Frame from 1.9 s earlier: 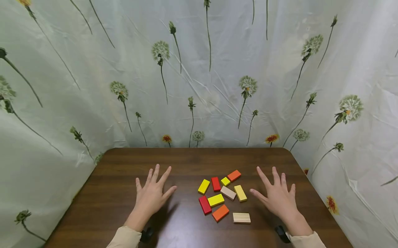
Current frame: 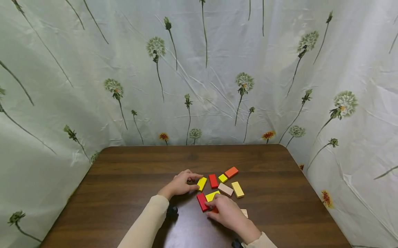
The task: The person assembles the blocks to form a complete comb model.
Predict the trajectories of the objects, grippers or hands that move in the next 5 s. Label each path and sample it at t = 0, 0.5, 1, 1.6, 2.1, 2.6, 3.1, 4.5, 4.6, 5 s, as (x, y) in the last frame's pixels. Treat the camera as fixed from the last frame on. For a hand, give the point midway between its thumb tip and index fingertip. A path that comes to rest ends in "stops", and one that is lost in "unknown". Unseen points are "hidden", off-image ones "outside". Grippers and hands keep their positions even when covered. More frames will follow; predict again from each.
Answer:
yellow rectangular block: (201, 183) (198, 182) (192, 179) (183, 174) (182, 172) (183, 170) stops
dark red rectangular block: (203, 201) (203, 201) (203, 201) (203, 201) (203, 201) (203, 201) (203, 200) (192, 185) (191, 185) (188, 182)
left hand: (200, 184) (196, 182) (190, 180) (180, 175) (178, 174) (179, 171) stops
right hand: (203, 212) (203, 212) (204, 211) (205, 210) (204, 210) (204, 209) (203, 203) (191, 187) (189, 187) (186, 185)

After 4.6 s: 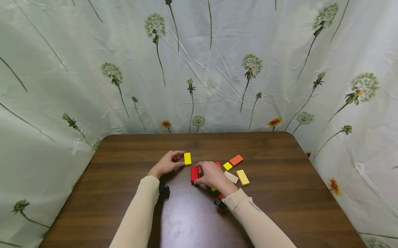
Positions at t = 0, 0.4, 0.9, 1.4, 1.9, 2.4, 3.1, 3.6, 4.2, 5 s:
dark red rectangular block: (195, 174) (191, 172) (188, 171) (188, 171) (187, 171) (189, 169) stops
right hand: (193, 176) (189, 175) (187, 174) (185, 174) (185, 174) (187, 172) (190, 169) (201, 165) (215, 169) (215, 170)

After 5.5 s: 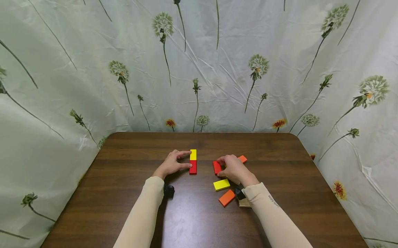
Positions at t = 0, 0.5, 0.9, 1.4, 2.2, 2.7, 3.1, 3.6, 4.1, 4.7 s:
bright red rectangular block: (218, 167) (217, 167) (216, 167) (213, 168) (202, 173) (196, 177) (193, 178) stops
right hand: (215, 169) (216, 168) (215, 170) (212, 170) (201, 176) (195, 179) (191, 180) stops

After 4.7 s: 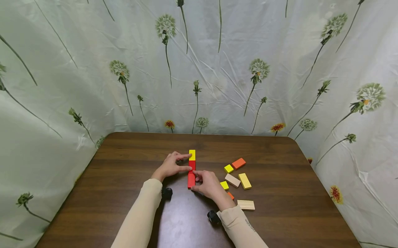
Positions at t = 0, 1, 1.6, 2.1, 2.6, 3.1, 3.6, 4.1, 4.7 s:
right hand: (190, 181) (189, 181) (192, 180) (200, 177) (213, 171) (227, 168) (231, 170) stops

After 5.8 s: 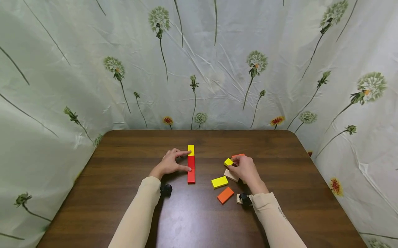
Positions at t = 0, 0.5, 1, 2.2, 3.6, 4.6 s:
small yellow square block: (228, 163) (222, 165) (211, 171) (192, 186) stops
right hand: (229, 166) (222, 168) (211, 174) (192, 188) stops

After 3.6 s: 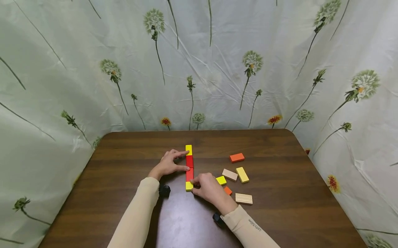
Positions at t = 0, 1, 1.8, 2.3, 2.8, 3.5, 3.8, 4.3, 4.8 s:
right hand: (189, 188) (190, 186) (190, 185) (190, 183) (214, 167) (197, 173) (191, 172) stops

